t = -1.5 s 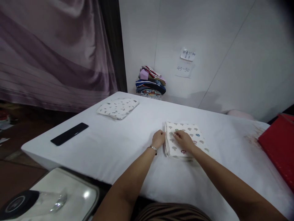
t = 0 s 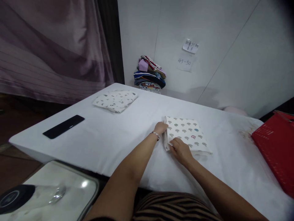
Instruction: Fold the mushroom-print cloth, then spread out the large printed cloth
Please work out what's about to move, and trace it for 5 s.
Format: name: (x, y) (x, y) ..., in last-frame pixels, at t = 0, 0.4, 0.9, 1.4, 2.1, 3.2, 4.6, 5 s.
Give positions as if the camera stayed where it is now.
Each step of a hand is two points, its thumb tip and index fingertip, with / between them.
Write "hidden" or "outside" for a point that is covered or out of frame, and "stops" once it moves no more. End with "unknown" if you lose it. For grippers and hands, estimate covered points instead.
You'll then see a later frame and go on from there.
left hand: (167, 127)/(166, 128) (166, 127)/(165, 129) (170, 122)/(166, 125) (164, 120)/(163, 122) (176, 124)/(174, 118) (176, 128)/(169, 120) (162, 135)/(164, 134) (169, 138)/(166, 144)
right hand: (171, 146)/(169, 146) (169, 146)/(168, 148) (167, 149)/(166, 150) (167, 150)/(165, 151) (167, 147)/(165, 149) (183, 124)/(185, 119) (167, 143)/(165, 134) (173, 152)/(170, 142)

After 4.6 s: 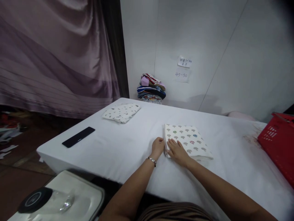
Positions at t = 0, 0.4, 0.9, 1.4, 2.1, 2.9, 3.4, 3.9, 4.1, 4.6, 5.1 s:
left hand: (163, 141)/(165, 140) (169, 143)/(167, 149) (168, 145)/(167, 151) (173, 156)/(176, 150) (176, 153)/(180, 151) (170, 151)/(177, 150) (168, 152)/(175, 149) (166, 153)/(174, 148) (178, 150)/(181, 144) (178, 149)/(176, 143) (178, 137)/(173, 130)
right hand: (168, 148)/(166, 140) (174, 156)/(171, 147) (175, 160)/(172, 148) (192, 161)/(188, 148) (207, 155)/(203, 148) (203, 154)/(198, 150) (186, 158)/(182, 148) (176, 161)/(173, 149) (176, 161)/(172, 150) (198, 150)/(196, 142) (188, 135)/(189, 130)

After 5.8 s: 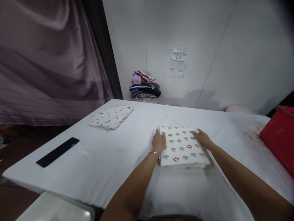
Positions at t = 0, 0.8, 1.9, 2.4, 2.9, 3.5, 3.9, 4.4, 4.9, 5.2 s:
white mushroom-print cloth: (182, 145) (181, 145) (184, 144) (184, 148) (183, 143) (183, 145) (184, 145) (196, 146) (184, 159) (181, 157)
left hand: (164, 134)/(159, 130) (163, 128)/(160, 130) (158, 138)/(159, 143) (163, 149)/(164, 148) (169, 166)/(179, 161) (171, 169)/(181, 159) (177, 169)/(180, 153) (168, 155)/(174, 137) (166, 137)/(157, 129) (164, 136)/(156, 130)
right hand: (193, 131)/(196, 129) (186, 130)/(189, 125) (168, 155)/(167, 144) (166, 184)/(160, 169) (216, 171)/(207, 156) (212, 164)/(203, 152) (214, 155)/(204, 144) (224, 146)/(216, 133) (201, 135)/(201, 130) (191, 138)/(195, 132)

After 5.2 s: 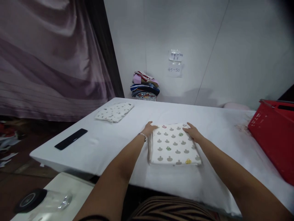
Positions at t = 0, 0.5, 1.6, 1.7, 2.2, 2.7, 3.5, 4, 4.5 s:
white mushroom-print cloth: (173, 144) (169, 142) (167, 143) (167, 143) (166, 143) (167, 144) (168, 144) (168, 144) (170, 143)
left hand: (159, 126)/(153, 122) (151, 126)/(150, 127) (155, 140)/(154, 142) (155, 140)/(154, 142) (152, 138)/(153, 140) (153, 137)/(154, 138) (153, 136)/(154, 138) (153, 131)/(154, 134) (153, 130)/(154, 132)
right hand: (183, 128)/(187, 124) (175, 135)/(174, 127) (152, 131)/(156, 135) (152, 132)/(156, 135) (154, 133)/(155, 135) (155, 133)/(155, 135) (153, 130)/(155, 132) (154, 129)/(153, 131) (159, 126)/(158, 123)

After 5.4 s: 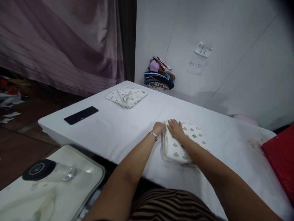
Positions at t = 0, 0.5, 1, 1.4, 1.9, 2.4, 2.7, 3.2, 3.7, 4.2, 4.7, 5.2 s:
right hand: (168, 126)/(168, 121) (169, 125)/(168, 121) (169, 132)/(167, 127) (168, 133)/(167, 127) (168, 135)/(167, 129) (170, 145)/(169, 138) (170, 145)/(169, 138) (170, 144)/(168, 138) (171, 143)/(168, 137) (169, 133)/(170, 135) stops

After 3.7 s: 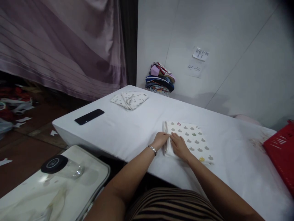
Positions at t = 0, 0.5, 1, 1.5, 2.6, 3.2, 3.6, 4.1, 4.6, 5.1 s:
left hand: (170, 135)/(169, 140) (169, 134)/(170, 137) (167, 134)/(169, 134) (167, 133)/(168, 133) (166, 132)/(167, 134) (166, 132)/(165, 132) (166, 132)/(166, 133) (167, 130)/(166, 135) stops
right hand: (172, 141)/(169, 135) (170, 131)/(170, 133) (171, 132)/(170, 134) (171, 132)/(170, 134) (171, 134)/(169, 134) stops

